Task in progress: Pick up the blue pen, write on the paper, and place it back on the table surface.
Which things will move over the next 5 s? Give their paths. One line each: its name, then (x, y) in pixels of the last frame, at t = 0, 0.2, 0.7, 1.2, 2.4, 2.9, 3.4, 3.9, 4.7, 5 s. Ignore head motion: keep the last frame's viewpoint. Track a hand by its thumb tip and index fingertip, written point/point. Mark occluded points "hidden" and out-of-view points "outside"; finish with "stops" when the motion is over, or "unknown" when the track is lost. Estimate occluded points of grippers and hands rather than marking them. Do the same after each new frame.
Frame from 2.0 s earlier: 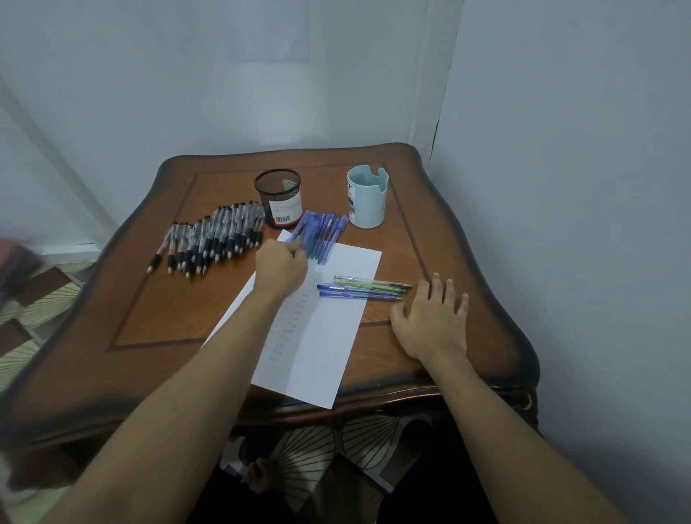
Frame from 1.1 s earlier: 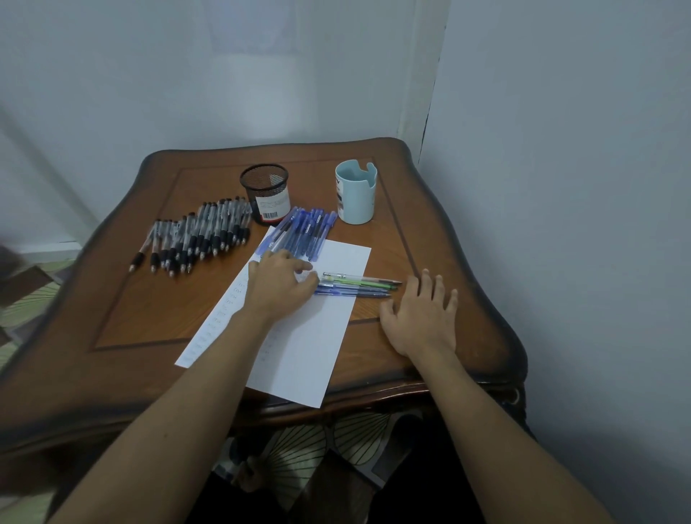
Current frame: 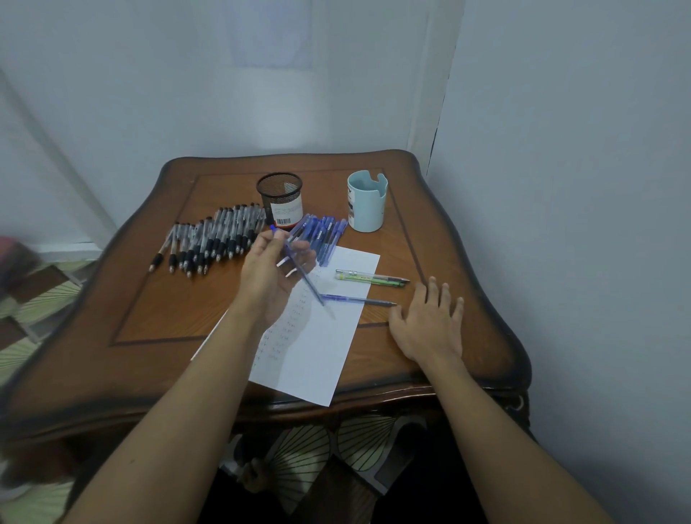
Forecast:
blue pen: (301, 271) (282, 272) (271, 291) (254, 317) (244, 325) (248, 326) (244, 319) (279, 307) (293, 236) (288, 239)
left hand: (284, 234)/(291, 237) (262, 231)/(294, 249) (283, 269)/(291, 247) (294, 319)/(282, 318) (255, 335)/(246, 339) (260, 336)/(252, 341) (271, 322)/(269, 319) (281, 279)/(290, 284) (288, 254)/(294, 242) (320, 265)/(326, 263)

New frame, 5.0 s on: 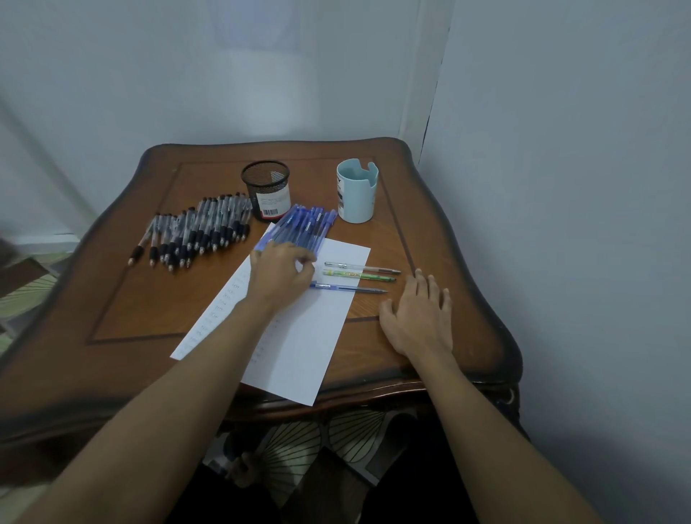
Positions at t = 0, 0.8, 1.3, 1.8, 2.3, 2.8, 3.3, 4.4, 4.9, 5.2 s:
blue pen: (348, 288) (287, 292) (249, 301) (241, 307) (205, 326) (217, 328) (219, 329) (227, 288) (268, 235) (278, 228)
left hand: (308, 258)/(314, 256) (276, 236)/(291, 247) (247, 252)/(261, 245) (257, 288)/(262, 310) (233, 328)/(226, 338) (231, 332)/(223, 343) (236, 333)/(222, 344) (249, 261)/(260, 276) (272, 246)/(278, 257) (275, 242)/(282, 230)

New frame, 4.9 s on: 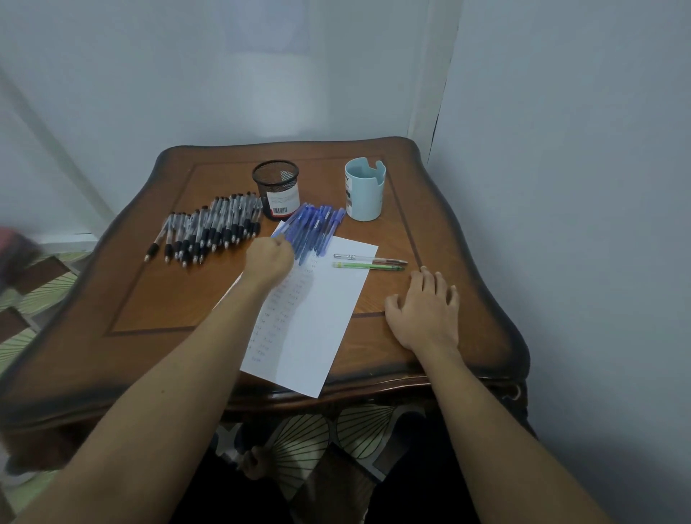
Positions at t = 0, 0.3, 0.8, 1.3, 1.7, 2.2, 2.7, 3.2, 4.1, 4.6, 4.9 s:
green pen: (368, 266) (368, 266) (369, 266) (330, 253) (252, 274) (226, 313) (230, 322) (235, 323) (241, 308) (154, 265) outside
left hand: (281, 243)/(287, 254) (284, 239)/(291, 228) (351, 262)/(352, 254) (326, 241)/(324, 244) (277, 277)/(258, 273) (254, 323)/(238, 325) (245, 334)/(231, 336) (248, 335)/(233, 337) (271, 316)/(256, 308) (166, 292)/(159, 296) (4, 385)/outside
right hand: (393, 291)/(414, 271) (393, 291)/(413, 270) (393, 290)/(412, 269) (387, 294)/(406, 271) (328, 307)/(338, 280) (331, 306)/(341, 278) (330, 305)/(342, 276) (328, 305)/(341, 277) (329, 306)/(340, 280) (200, 302)/(209, 274) outside/(16, 345)

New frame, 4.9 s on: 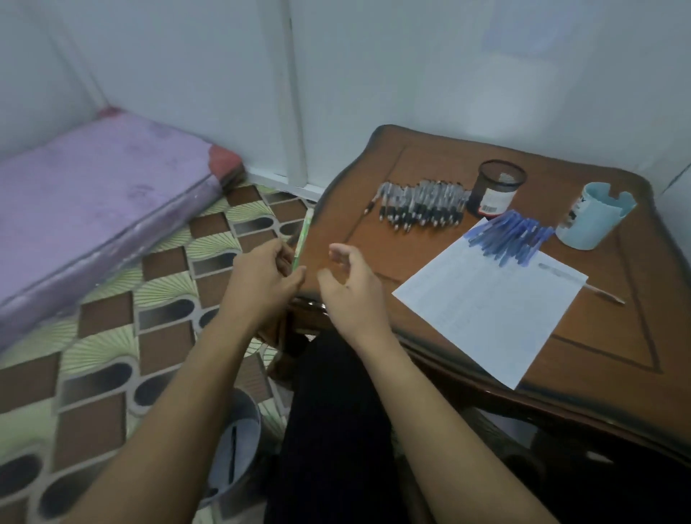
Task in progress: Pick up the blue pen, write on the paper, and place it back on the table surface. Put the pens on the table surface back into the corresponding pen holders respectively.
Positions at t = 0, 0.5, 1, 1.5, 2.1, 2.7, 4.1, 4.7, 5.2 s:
green pen: (301, 242) (205, 366) (223, 449) hidden hidden hidden hidden hidden hidden
white pen with dark grip: (582, 283) (582, 283) (582, 283) (582, 283) (582, 283) (582, 283) (586, 277) (536, 265) (473, 294)
left hand: (305, 266)/(293, 265) (205, 389)/(197, 391) (205, 438)/(197, 435) (192, 356)/(191, 345) (377, 277)/(379, 264) (472, 302)/(466, 279) (584, 271)/(578, 268) (546, 264)/(541, 267) (496, 307)/(486, 307)
right hand: (320, 267)/(327, 242) (209, 358)/(220, 330) (211, 395)/(213, 369) (217, 351)/(219, 326) (409, 264)/(402, 260) (507, 306)/(506, 284) (615, 318)/(648, 309) (560, 316)/(569, 294) (559, 317)/(569, 295)

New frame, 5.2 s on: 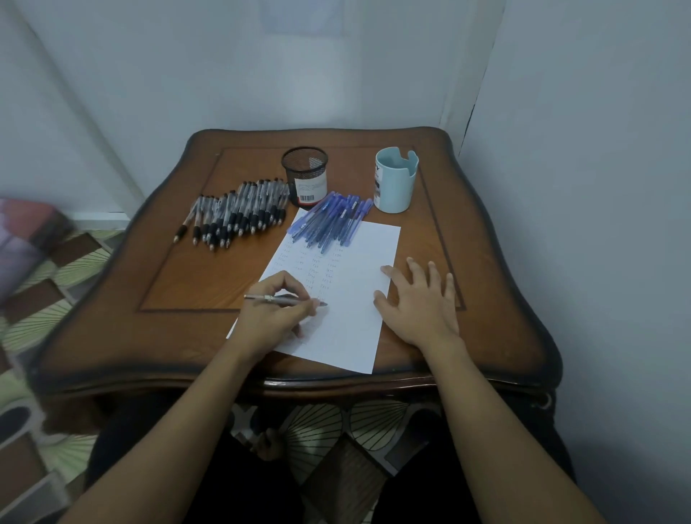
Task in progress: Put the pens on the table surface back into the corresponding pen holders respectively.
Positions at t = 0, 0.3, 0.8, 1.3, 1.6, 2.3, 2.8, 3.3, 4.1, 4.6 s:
white pen with dark grip: (285, 300) (269, 311) (272, 311) (276, 312) (274, 313) (248, 268) outside outside outside hidden
left hand: (313, 304)/(302, 308) (287, 318)/(273, 321) (289, 319)/(273, 320) (294, 320)/(277, 322) (293, 319)/(278, 321) (271, 263)/(270, 285) outside outside outside (103, 319)/(111, 307)
right hand: (376, 289)/(385, 263) (376, 290)/(385, 263) (376, 290)/(385, 264) (377, 290)/(385, 264) (376, 290)/(385, 264) (317, 280)/(328, 258) (13, 368)/(32, 320) outside outside/(0, 501) (151, 313)/(150, 306)

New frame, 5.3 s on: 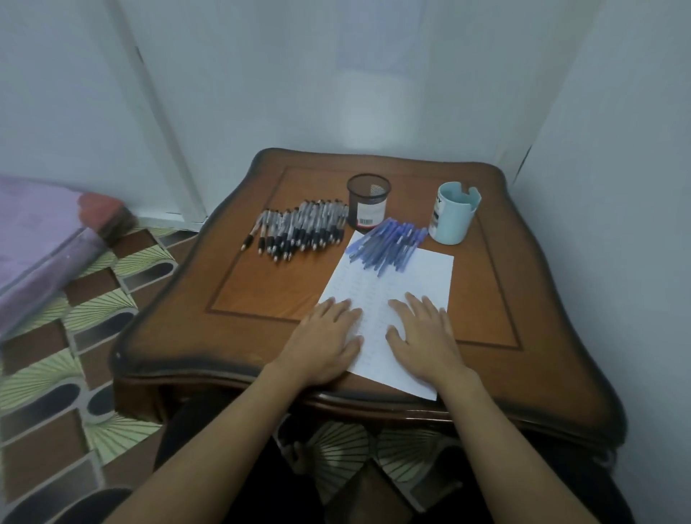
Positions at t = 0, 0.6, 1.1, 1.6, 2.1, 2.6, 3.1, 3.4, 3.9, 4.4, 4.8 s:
light blue pen holder: (453, 213) (453, 213) (452, 213) (449, 215) (463, 266) (461, 263) (453, 261) stops
bunch of blue pens: (388, 245) (388, 245) (388, 245) (388, 245) (388, 245) (388, 245) (389, 244) (388, 244) (372, 243) (384, 220) (409, 203)
left hand: (360, 333)/(359, 303) (351, 284)/(338, 263) (351, 284)/(339, 263) (353, 284)/(339, 264) (352, 286)/(339, 266) (352, 285)/(339, 265) (382, 246)/(370, 233) (397, 239)/(372, 226) (386, 244)/(374, 244) (403, 214)/(400, 213) (424, 188)/(416, 187)
right hand: (390, 322)/(391, 296) (424, 253)/(439, 225) (448, 217)/(461, 199) (449, 221)/(458, 209) (464, 271)/(473, 260) (443, 282)/(478, 243) (437, 282)/(477, 247) (438, 283)/(474, 249) (438, 283)/(475, 249) (440, 285)/(479, 250) (441, 282)/(481, 250)

